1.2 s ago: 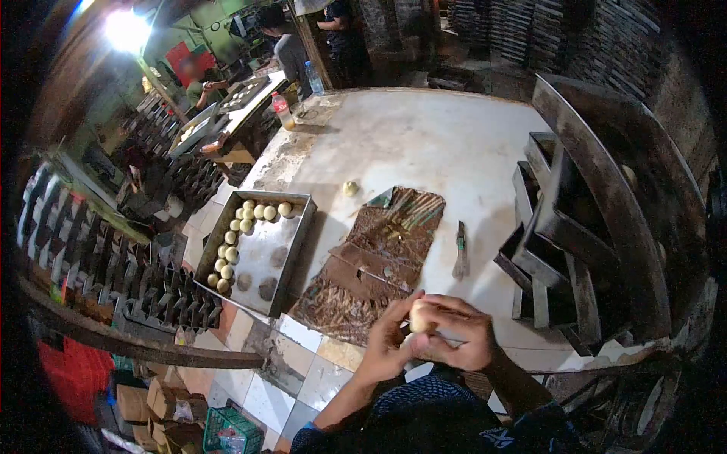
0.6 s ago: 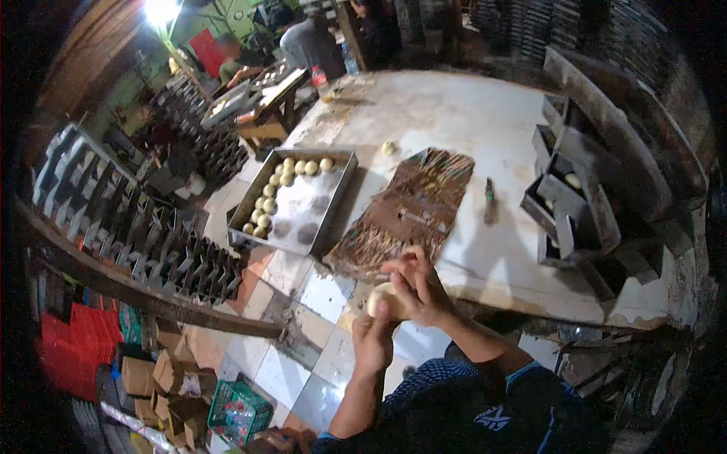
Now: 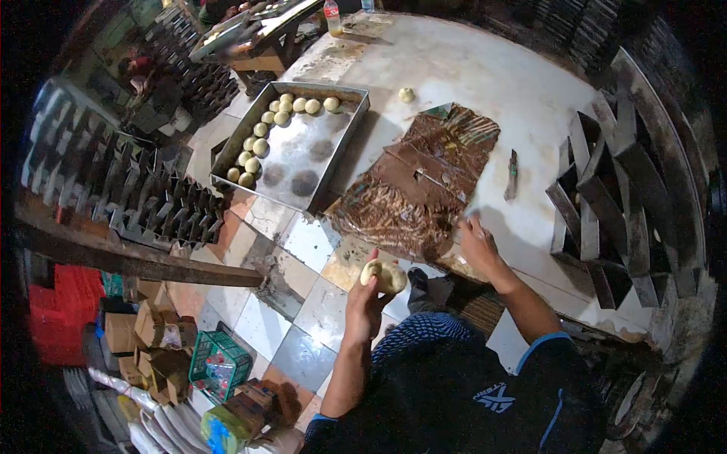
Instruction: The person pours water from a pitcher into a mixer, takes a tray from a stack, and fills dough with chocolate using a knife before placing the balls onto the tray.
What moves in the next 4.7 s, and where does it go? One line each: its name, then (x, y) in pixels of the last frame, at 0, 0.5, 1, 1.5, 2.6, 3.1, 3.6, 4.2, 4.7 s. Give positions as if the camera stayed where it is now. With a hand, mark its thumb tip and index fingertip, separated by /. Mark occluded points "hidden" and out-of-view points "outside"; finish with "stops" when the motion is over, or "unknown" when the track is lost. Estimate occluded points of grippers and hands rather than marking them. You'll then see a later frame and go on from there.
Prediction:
pale dough ball: (384, 276) (400, 226) (415, 214) (388, 221) (401, 395) (604, 341) hidden (693, 172) hidden
left hand: (370, 273)/(378, 254) (400, 211)/(395, 202) (403, 200)/(414, 196) (406, 234)/(383, 205) (378, 425)/(405, 400) (652, 326)/(639, 319) (680, 338)/(691, 306) (518, 323)/(508, 313) (372, 433)/(360, 420)
right hand: (468, 236)/(462, 220) (477, 227)/(472, 230) (474, 232)/(467, 214) (398, 231)/(405, 214) (415, 411)/(420, 398) (630, 330)/(635, 318) unknown

